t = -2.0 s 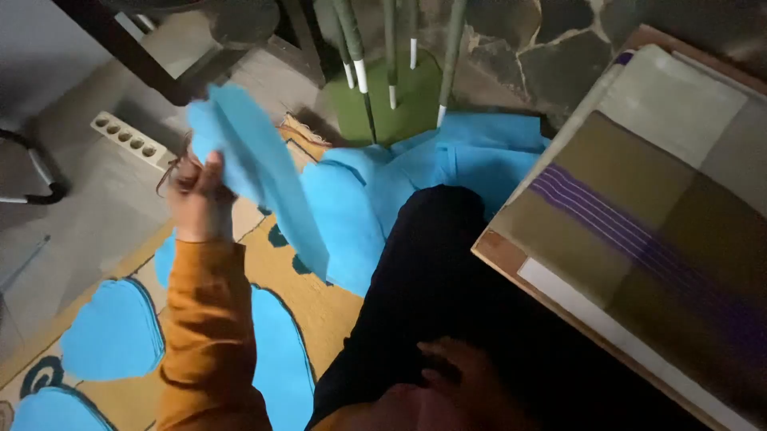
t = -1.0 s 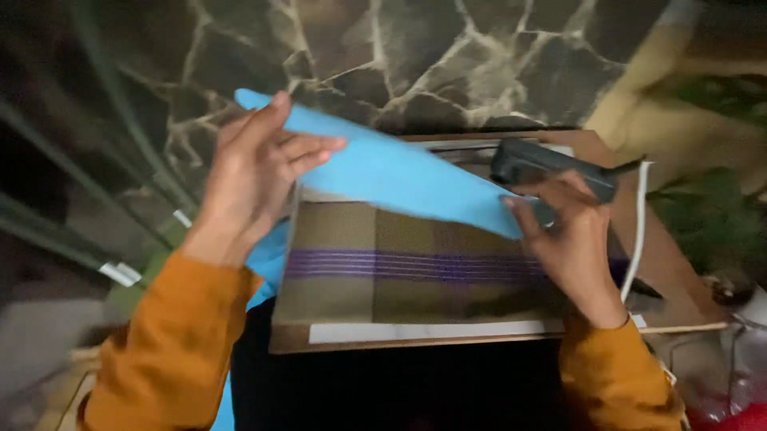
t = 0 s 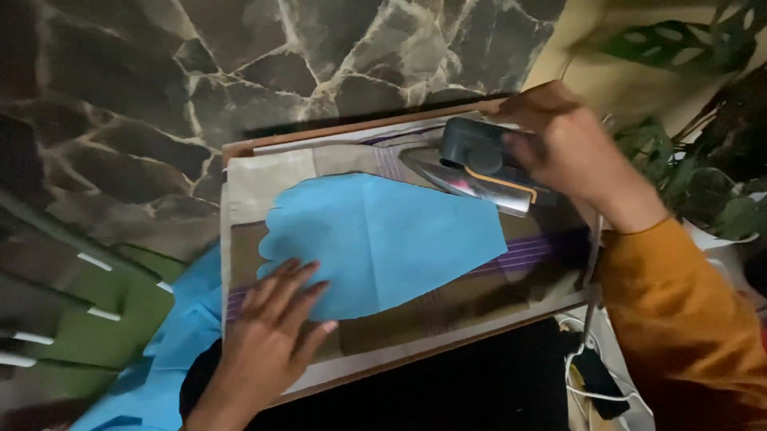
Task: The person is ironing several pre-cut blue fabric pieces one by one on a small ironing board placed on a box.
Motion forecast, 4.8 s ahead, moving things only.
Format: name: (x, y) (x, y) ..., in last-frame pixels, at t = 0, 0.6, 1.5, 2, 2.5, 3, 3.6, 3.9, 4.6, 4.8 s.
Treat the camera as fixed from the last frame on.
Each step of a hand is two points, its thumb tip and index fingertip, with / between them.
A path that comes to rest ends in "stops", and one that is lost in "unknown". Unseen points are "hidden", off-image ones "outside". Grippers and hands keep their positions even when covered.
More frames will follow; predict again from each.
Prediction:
blue scalloped fabric piece: (374, 243) (374, 243) (378, 232) (353, 286) stops
gray electric iron: (485, 170) (482, 167) (480, 169) (484, 149) (405, 249) (362, 252) (443, 256) (364, 283) (444, 251) (390, 242)
left hand: (334, 325)/(325, 287) (380, 345)/(383, 289) (362, 283)/(357, 274) (377, 351)/(369, 304) (302, 356)/(292, 318) (289, 352)/(284, 322) (300, 355)/(286, 320) (233, 353)/(230, 342) (358, 351)/(336, 306) (368, 352)/(345, 306)
right hand: (514, 143)/(495, 115) (455, 145)/(467, 120) (455, 151)/(462, 124) (456, 125)/(471, 105) (375, 250)/(395, 210) (322, 259)/(339, 233) (422, 269)/(438, 224) (316, 300)/(329, 244) (415, 253)/(439, 223) (359, 242)/(389, 209)

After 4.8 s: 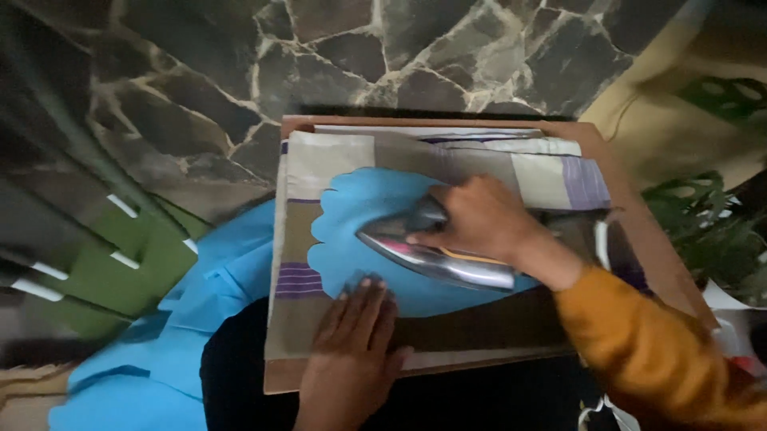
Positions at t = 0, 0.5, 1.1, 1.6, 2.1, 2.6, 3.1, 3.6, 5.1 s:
gray electric iron: (443, 245) (402, 227) (458, 220) (405, 178) (429, 231) (393, 226) (377, 237) (416, 282) (428, 223)
left hand: (409, 353)/(392, 302) (402, 350)/(387, 306) (416, 298)/(391, 254) (410, 295)/(373, 252) (385, 296)/(345, 257) (360, 299)/(344, 294) (360, 302)/(356, 318) (369, 327)/(360, 336) (405, 299)/(364, 254)
right hand: (415, 240)/(449, 213) (368, 220)/(394, 200) (432, 213)/(465, 183) (376, 164)/(406, 142) (398, 225)/(421, 211) (357, 215)/(389, 188) (337, 220)/(376, 203) (391, 276)/(408, 243) (400, 213)/(430, 196)

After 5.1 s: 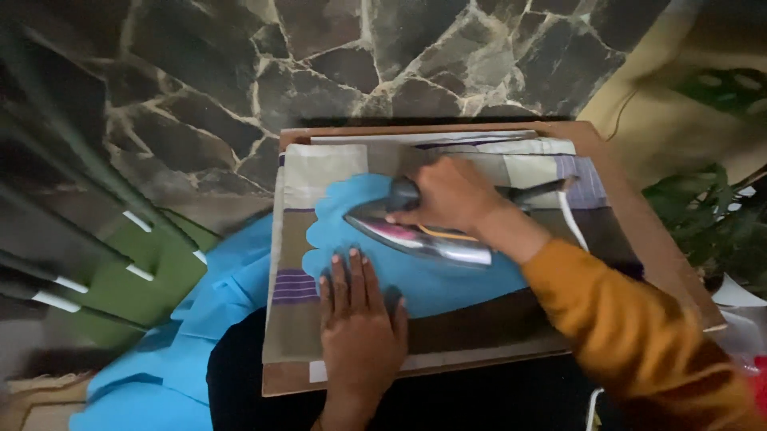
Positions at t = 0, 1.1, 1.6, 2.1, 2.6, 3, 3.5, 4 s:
gray electric iron: (425, 230) (534, 228) (501, 299) (514, 224) (449, 273) (383, 226) (436, 300) (481, 279)
left hand: (404, 306)/(362, 262) (398, 308)/(360, 266) (350, 306)/(333, 265) (349, 306)/(336, 271) (338, 305)/(317, 258) (320, 307)/(302, 258) (319, 304)/(295, 262) (356, 315)/(338, 274)
right hand: (398, 221)/(427, 203) (512, 217)/(524, 203) (485, 306)/(487, 292) (493, 220)/(518, 192) (426, 273)/(439, 242) (351, 213)/(391, 187) (418, 312)/(440, 279) (454, 274)/(479, 238)

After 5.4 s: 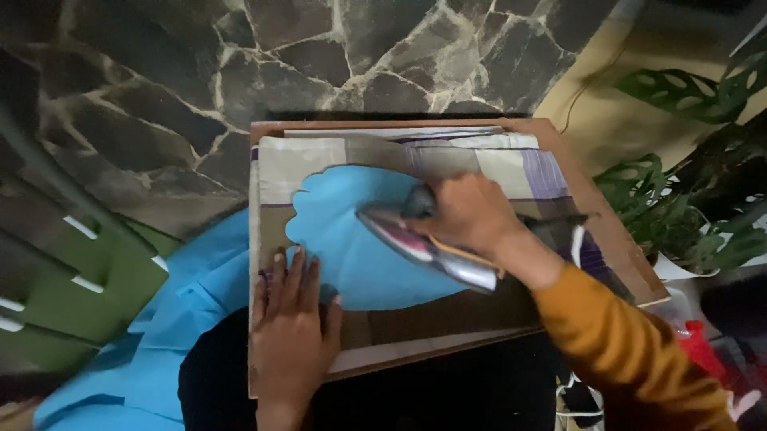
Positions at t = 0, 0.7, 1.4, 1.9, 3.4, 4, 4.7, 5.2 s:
gray electric iron: (437, 239) (433, 235) (340, 218) (411, 290) (417, 202) (527, 218) (409, 221) (450, 276)
left hand: (336, 299)/(313, 262) (332, 301)/(309, 263) (290, 306)/(252, 260) (280, 300)/(246, 269) (339, 310)/(319, 277) (337, 311)/(319, 276) (330, 311)/(305, 269) (337, 310)/(317, 271)
right hand: (412, 222)/(440, 221) (397, 219)/(409, 199) (303, 208)/(332, 179) (392, 302)/(402, 274) (386, 184)/(410, 163) (504, 212)/(514, 194) (375, 216)/(401, 199) (443, 288)/(440, 259)

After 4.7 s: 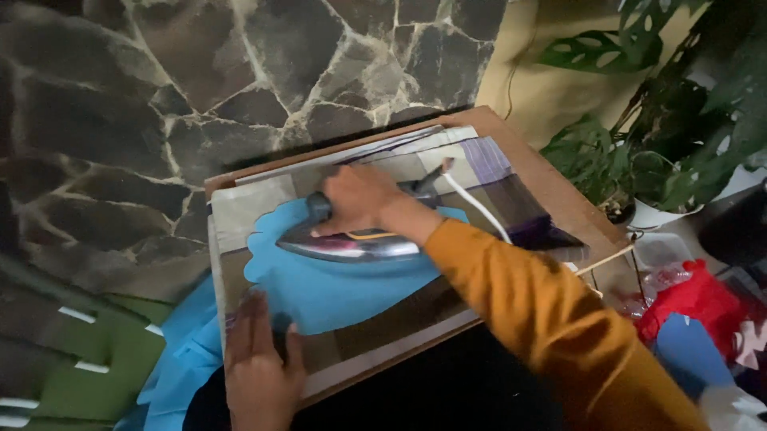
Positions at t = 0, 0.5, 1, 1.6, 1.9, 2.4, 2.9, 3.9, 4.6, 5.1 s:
blue scalloped fabric piece: (348, 278) (348, 278) (348, 278) (348, 278) (348, 278) (348, 278) (358, 258) (354, 268) (266, 278) (266, 278)
gray electric iron: (354, 231) (399, 273) (447, 242) (385, 202) (436, 190) (458, 177) (466, 174) (466, 174) (450, 174) (423, 214)
left hand: (294, 332)/(260, 298) (296, 329)/(270, 297) (303, 334)/(285, 303) (350, 325)/(338, 284) (348, 329)/(332, 286) (308, 230)/(296, 200) (293, 219)/(285, 215) (302, 339)/(308, 334) (400, 395)/(382, 341) (330, 385)/(312, 357)
right hand: (321, 234)/(342, 213) (391, 285)/(384, 259) (424, 246)/(427, 231) (353, 193)/(380, 168) (408, 180)/(429, 152) (428, 169)/(425, 131) (394, 217)/(384, 174) (463, 261)/(442, 253) (438, 159)/(443, 125) (396, 213)/(407, 183)

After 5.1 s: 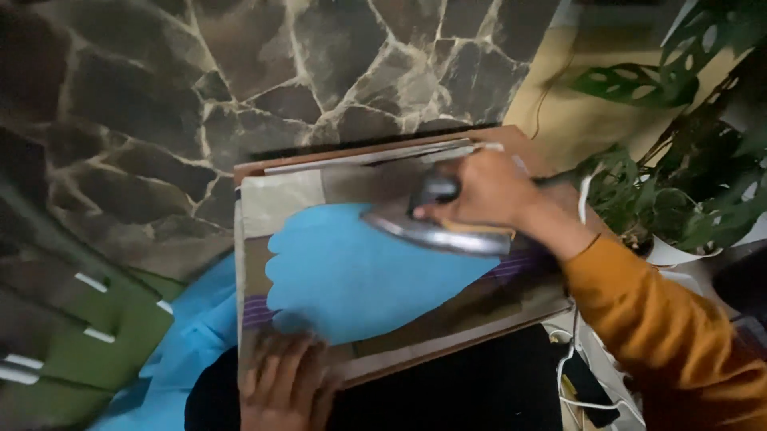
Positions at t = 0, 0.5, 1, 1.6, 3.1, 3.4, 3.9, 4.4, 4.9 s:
gray electric iron: (446, 219) (343, 268) (394, 307) (373, 274) (385, 274) (345, 249) (369, 259) (367, 227) (384, 226)
left hand: (338, 378)/(325, 348) (337, 382)/(320, 350) (300, 382)/(290, 357) (358, 366)/(347, 341) (368, 355)/(349, 326) (384, 359)/(355, 313) (386, 364)/(356, 320) (387, 362)/(356, 319) (380, 366)/(356, 320)
right hand: (422, 215)/(434, 186) (310, 272)/(332, 241) (380, 318)/(381, 289) (339, 276)/(357, 229) (353, 270)/(374, 237) (311, 244)/(339, 219) (335, 259)/(361, 233) (335, 224)/(370, 199) (352, 221)/(387, 197)

